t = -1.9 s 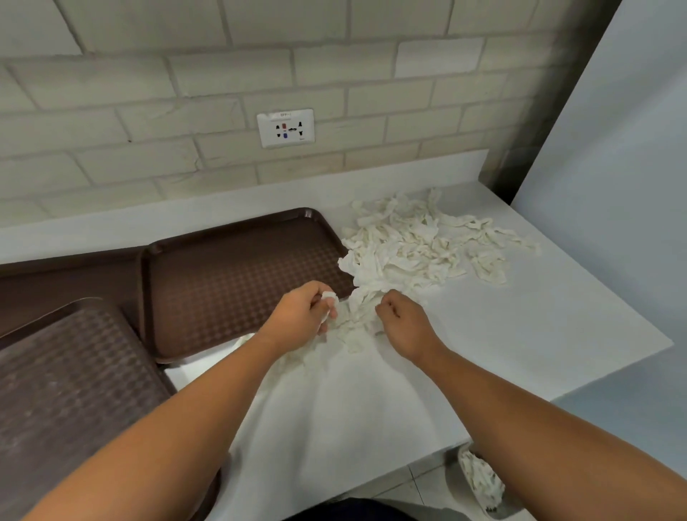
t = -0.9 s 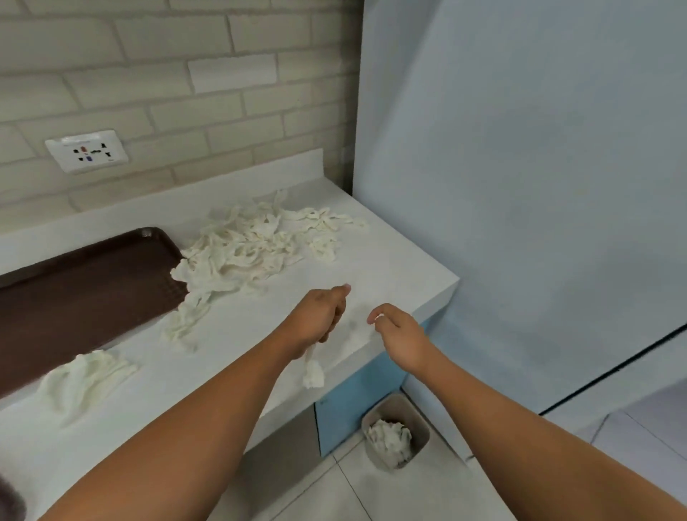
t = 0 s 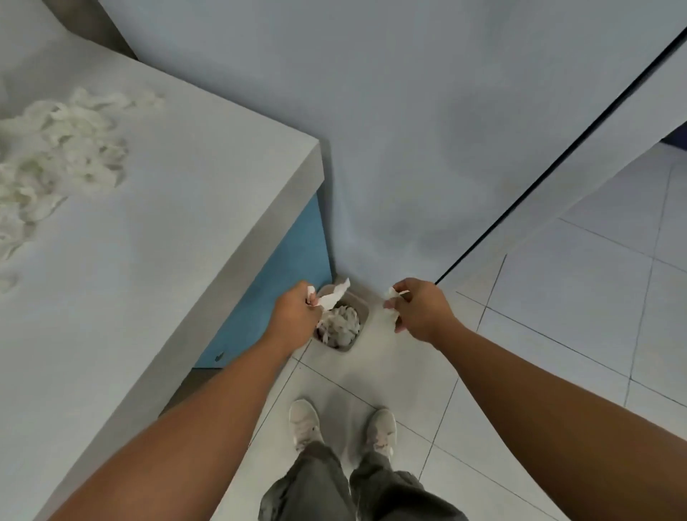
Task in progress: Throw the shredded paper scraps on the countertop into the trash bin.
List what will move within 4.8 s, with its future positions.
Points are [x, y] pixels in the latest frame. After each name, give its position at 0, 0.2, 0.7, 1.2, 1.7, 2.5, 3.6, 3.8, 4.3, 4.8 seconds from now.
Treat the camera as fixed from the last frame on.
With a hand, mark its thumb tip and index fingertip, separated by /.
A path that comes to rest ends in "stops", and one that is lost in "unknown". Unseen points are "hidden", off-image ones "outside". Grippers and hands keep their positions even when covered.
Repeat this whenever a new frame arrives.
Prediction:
white paper strip: [330, 297] [320, 310] [331, 326] [324, 323] hidden hidden hidden hidden hidden hidden
small white paper scrap: [394, 295] [385, 306] [371, 332] [351, 324] hidden hidden hidden hidden hidden hidden
left hand: [314, 310]/[310, 306] [318, 308]/[316, 309] [331, 328]/[332, 324] [324, 327]/[322, 316] [319, 325]/[320, 314] [327, 276]/[320, 258] outside outside outside outside
right hand: [397, 299]/[392, 293] [382, 308]/[384, 304] [375, 338]/[368, 331] [354, 330]/[348, 324] [343, 331]/[350, 317] [358, 278]/[354, 255] outside outside outside outside

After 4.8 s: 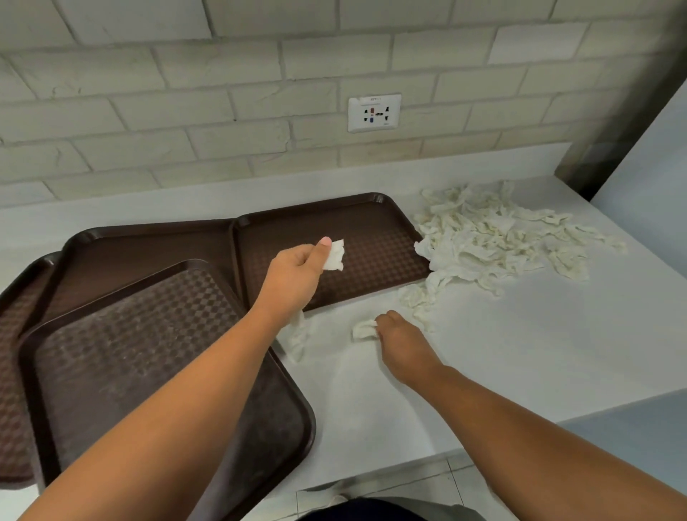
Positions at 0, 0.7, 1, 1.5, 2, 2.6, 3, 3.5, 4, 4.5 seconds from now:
long white paper strip: [325, 266] [575, 360] outside outside [603, 491] [563, 475] [557, 470] hidden hidden hidden
crumpled white paper scrap: [366, 330] [612, 375] [663, 444] outside outside outside [567, 509] hidden hidden hidden
left hand: [326, 238]/[316, 277] [601, 328]/[613, 323] outside outside [604, 482]/[611, 481] [571, 482]/[568, 472] [558, 475]/[552, 459] [557, 478]/[555, 465] [649, 492]/[651, 477] outside
right hand: [387, 332]/[379, 333] [641, 385]/[639, 372] outside outside outside outside/[612, 520] [586, 509]/[587, 500] [573, 500]/[580, 489] [675, 514]/[682, 499] outside

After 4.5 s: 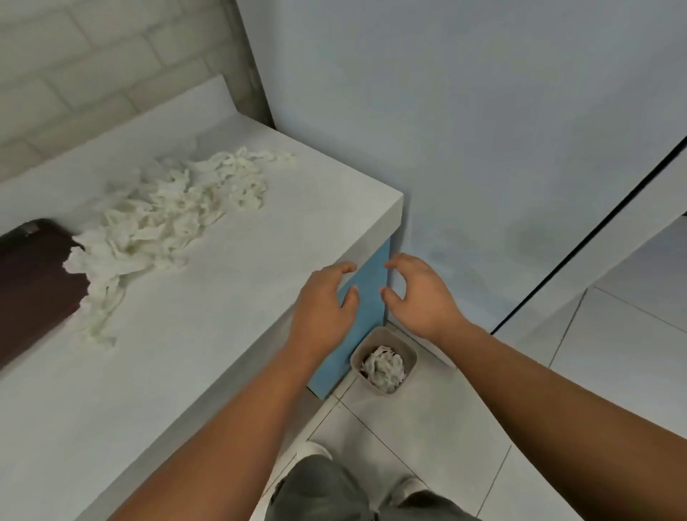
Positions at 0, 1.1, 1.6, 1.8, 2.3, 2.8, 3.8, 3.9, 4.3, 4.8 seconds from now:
white paper wad: hidden [61, 256] [61, 256] [61, 256] [87, 248] [81, 241] [186, 220] [240, 221] [374, 265] [385, 325]
twisted white paper scrap: hidden hidden [107, 254] [112, 256] [181, 256] [187, 279] [295, 246] [328, 255] [431, 277] [426, 330]
left hand: [353, 288]/[353, 266] [86, 313]/[80, 298] [67, 269]/[69, 261] [90, 256]/[82, 247] [108, 245]/[103, 243] [100, 247]/[94, 233] [212, 217]/[212, 215] [261, 226]/[264, 215] [377, 238]/[367, 273] [398, 321]/[401, 333]
right hand: [384, 290]/[387, 266] [109, 286]/[103, 258] [121, 251]/[117, 265] [105, 233]/[119, 255] [188, 259]/[181, 264] [175, 283]/[189, 283] [279, 225]/[297, 237] [307, 231]/[329, 243] [415, 251]/[433, 285] [435, 310]/[438, 328]

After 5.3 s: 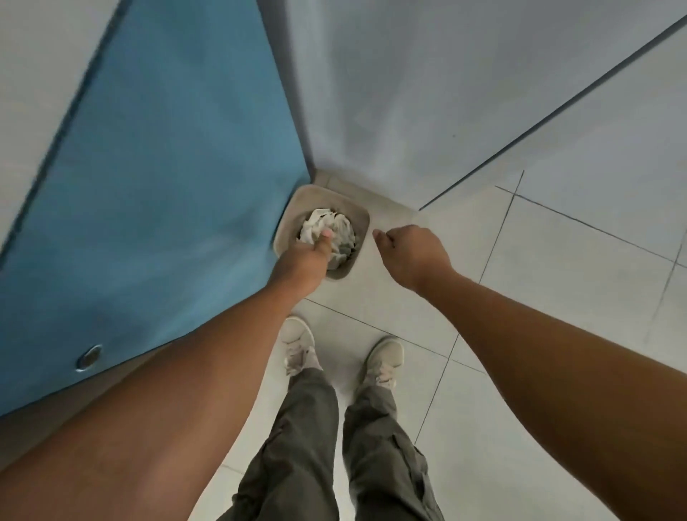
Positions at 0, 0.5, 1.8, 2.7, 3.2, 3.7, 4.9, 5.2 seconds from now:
left hand: [327, 225]/[320, 258] [324, 213]/[327, 227] [344, 213]/[340, 189] unknown
right hand: [379, 227]/[395, 257] [389, 247]/[378, 253] [373, 239]/[370, 207] unknown

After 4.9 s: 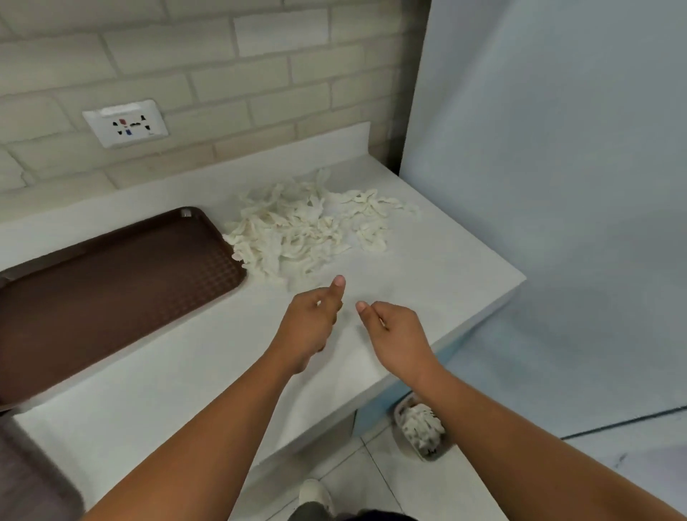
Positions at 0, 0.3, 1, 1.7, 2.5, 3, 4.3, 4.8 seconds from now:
curled white paper scrap: [320, 304] [386, 355] [461, 413] [435, 426] hidden hidden hidden hidden
small white paper wad: [382, 322] [433, 366] [506, 428] [465, 451] [452, 447] hidden hidden hidden
bunch of white paper shreds: hidden hidden hidden hidden hidden hidden [258, 245] [248, 230]
left hand: [343, 274]/[335, 314] [466, 332]/[451, 368] [459, 417]/[461, 413] [436, 433]/[431, 411] [424, 425]/[425, 415] [474, 414]/[473, 397] [296, 272]/[290, 256] [266, 241]/[267, 240]
right hand: [362, 303]/[380, 335] [506, 357]/[519, 387] [510, 433]/[497, 426] [465, 451]/[460, 446] [445, 443]/[453, 428] [510, 430]/[519, 405] [349, 284]/[346, 264] [319, 263]/[318, 247]

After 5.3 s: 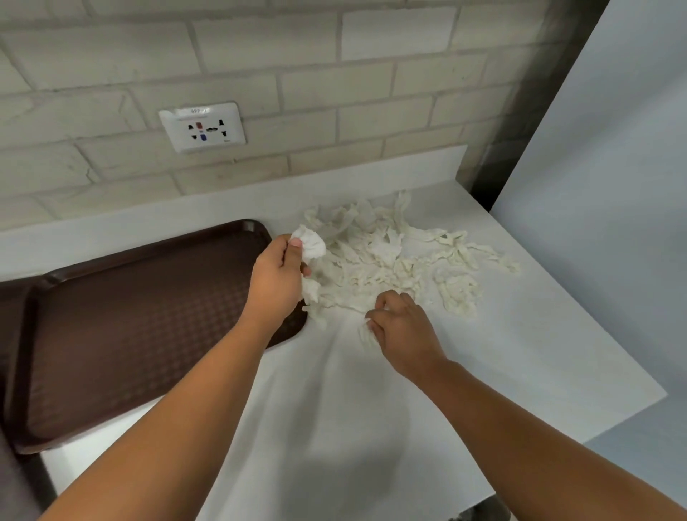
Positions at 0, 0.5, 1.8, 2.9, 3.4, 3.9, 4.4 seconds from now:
bunch of white paper shreds: [308, 252] [347, 300] outside [482, 490] hidden hidden hidden
crumpled white paper shred: [370, 320] [415, 295] hidden outside [492, 519] hidden hidden
left hand: [295, 237]/[310, 249] [352, 250]/[344, 287] outside [472, 482]/[469, 488] [464, 496]/[464, 491] [490, 508]/[488, 498] outside/[608, 506]
right hand: [373, 323]/[370, 324] [403, 285]/[421, 308] outside outside [494, 519]/[490, 507] outside outside

